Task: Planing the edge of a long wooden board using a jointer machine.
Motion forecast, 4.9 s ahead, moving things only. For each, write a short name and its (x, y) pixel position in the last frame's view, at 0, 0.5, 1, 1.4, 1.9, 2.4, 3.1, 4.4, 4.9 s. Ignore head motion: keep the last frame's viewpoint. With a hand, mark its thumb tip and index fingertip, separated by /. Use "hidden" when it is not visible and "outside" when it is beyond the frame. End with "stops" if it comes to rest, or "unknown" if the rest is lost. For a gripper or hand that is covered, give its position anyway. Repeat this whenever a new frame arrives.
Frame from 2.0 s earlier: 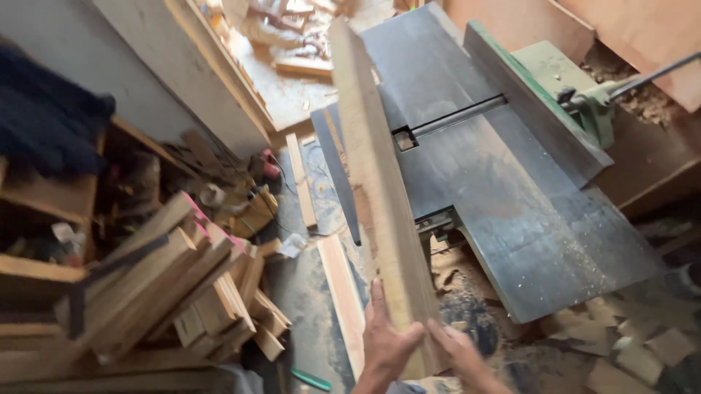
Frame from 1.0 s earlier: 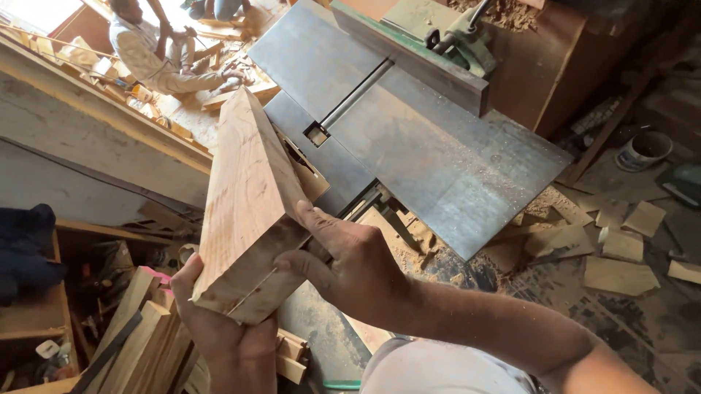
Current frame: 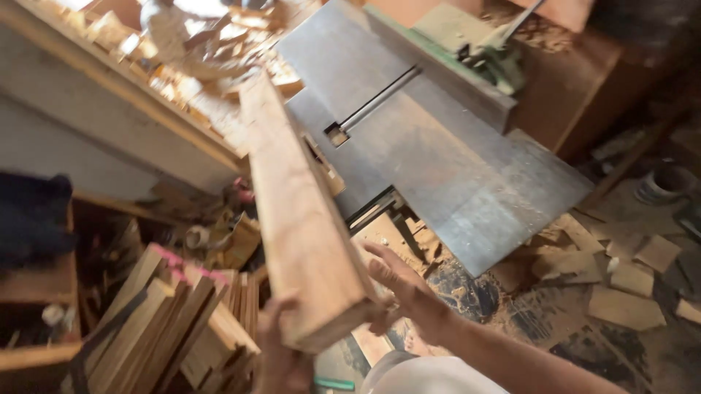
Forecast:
long wooden board: (298, 208) (312, 203) (312, 203) (327, 229) (329, 230) (327, 240) (338, 212) hidden hidden
left hand: (289, 310)/(308, 296) (355, 324)/(381, 300) (349, 328)/(371, 297) (355, 335)/(382, 308) (350, 339)/(375, 310) (352, 347)/(382, 316) (356, 334)/(375, 302) unknown
right hand: (368, 268)/(356, 250) (375, 334)/(403, 292) (332, 336)/(316, 289) (316, 224)/(331, 205) (353, 282)/(354, 283) (355, 291)/(360, 290) (376, 298)/(385, 277) outside outside

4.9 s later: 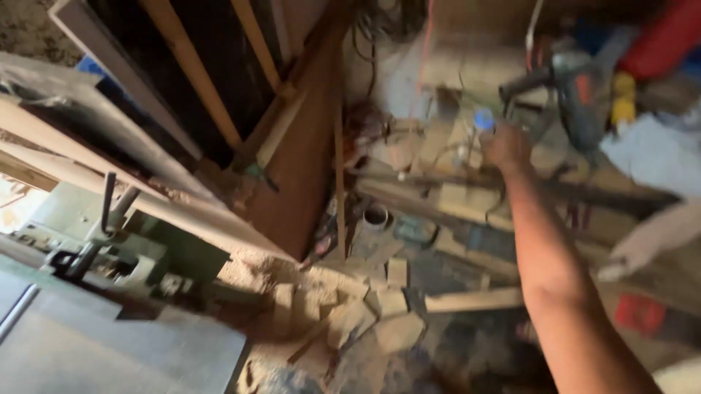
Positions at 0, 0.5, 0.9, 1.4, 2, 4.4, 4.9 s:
blue tape measure: (483, 120) (459, 117) outside outside outside outside hidden
right hand: (486, 131)/(490, 125) (448, 124)/(458, 125) outside outside outside unknown

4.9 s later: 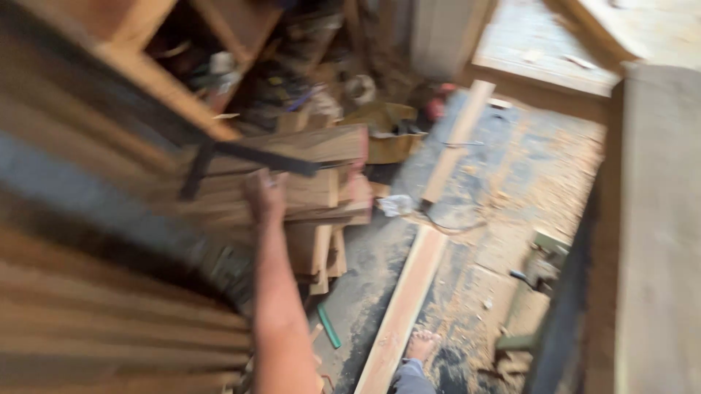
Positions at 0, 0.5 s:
left hand: (285, 176)/(269, 176) (434, 359)/(419, 347)

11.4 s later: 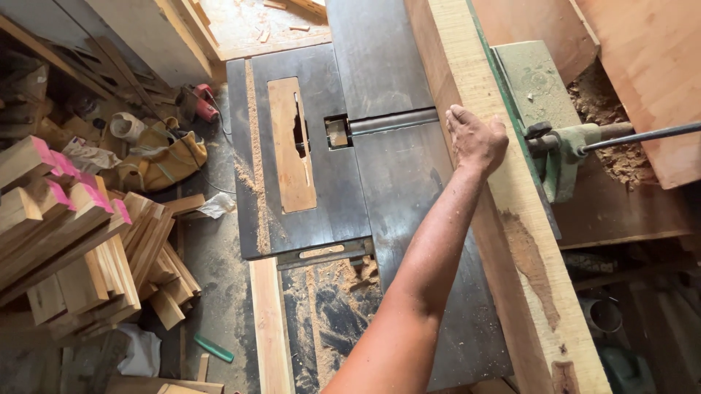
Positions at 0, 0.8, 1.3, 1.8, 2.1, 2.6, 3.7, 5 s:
long wooden board: (493, 175) (488, 171) (487, 160) (480, 150) (477, 150) (471, 135) (474, 111) (468, 116)
left hand: (497, 119)/(450, 106) (489, 100)/(444, 90) (487, 91)/(443, 81) (482, 81)/(438, 71) (478, 77)/(435, 69) (473, 68)/(432, 60) (465, 38)/(425, 32) (253, 204)/(220, 196)

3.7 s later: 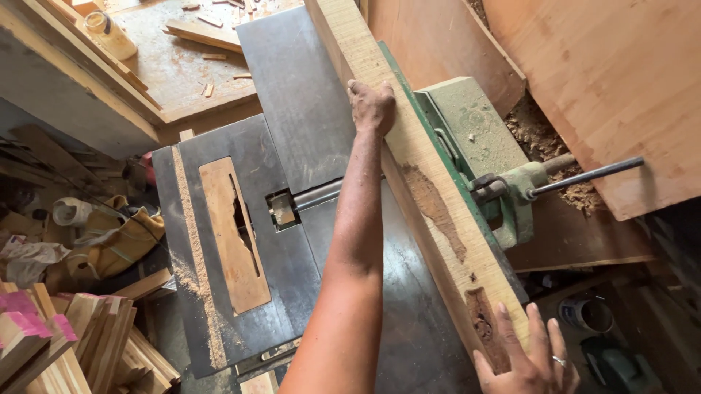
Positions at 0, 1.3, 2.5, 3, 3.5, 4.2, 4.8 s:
long wooden board: (407, 153) (398, 169) (377, 144) (370, 136) (367, 128) (361, 118) (356, 106)
left hand: (385, 82)/(347, 81) (200, 294)/(163, 291) (200, 300)/(165, 304) (197, 299)/(165, 303) stops
right hand: (480, 362)/(497, 306) (453, 321)/(476, 271) (435, 276)/(453, 227) (430, 263)/(448, 216) (425, 251)/(441, 202) (417, 233)/(433, 185) (409, 214)/(424, 166)

